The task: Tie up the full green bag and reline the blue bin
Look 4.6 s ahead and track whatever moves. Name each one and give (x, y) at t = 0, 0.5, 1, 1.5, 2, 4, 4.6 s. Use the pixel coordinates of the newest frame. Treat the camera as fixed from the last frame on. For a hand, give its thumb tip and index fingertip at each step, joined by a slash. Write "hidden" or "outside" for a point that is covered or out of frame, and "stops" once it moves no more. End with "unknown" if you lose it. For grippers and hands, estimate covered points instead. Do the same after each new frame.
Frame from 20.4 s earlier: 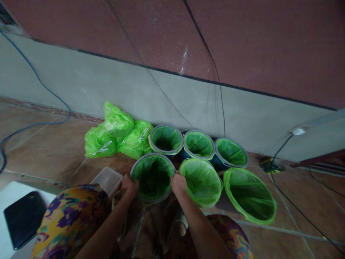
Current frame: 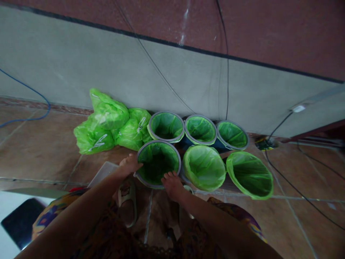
left hand: (142, 165)/(135, 160) (138, 163)/(135, 156) (139, 165)/(137, 156) (150, 179)/(149, 173) (149, 185)/(151, 187) unknown

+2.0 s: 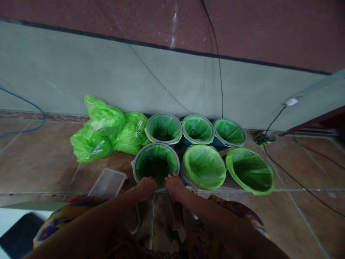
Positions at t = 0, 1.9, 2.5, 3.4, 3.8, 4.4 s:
right hand: (167, 188)/(166, 188) (168, 192)/(164, 190) (170, 194)/(166, 190) (168, 190)/(166, 187) (167, 188)/(165, 183) (193, 182)/(191, 181)

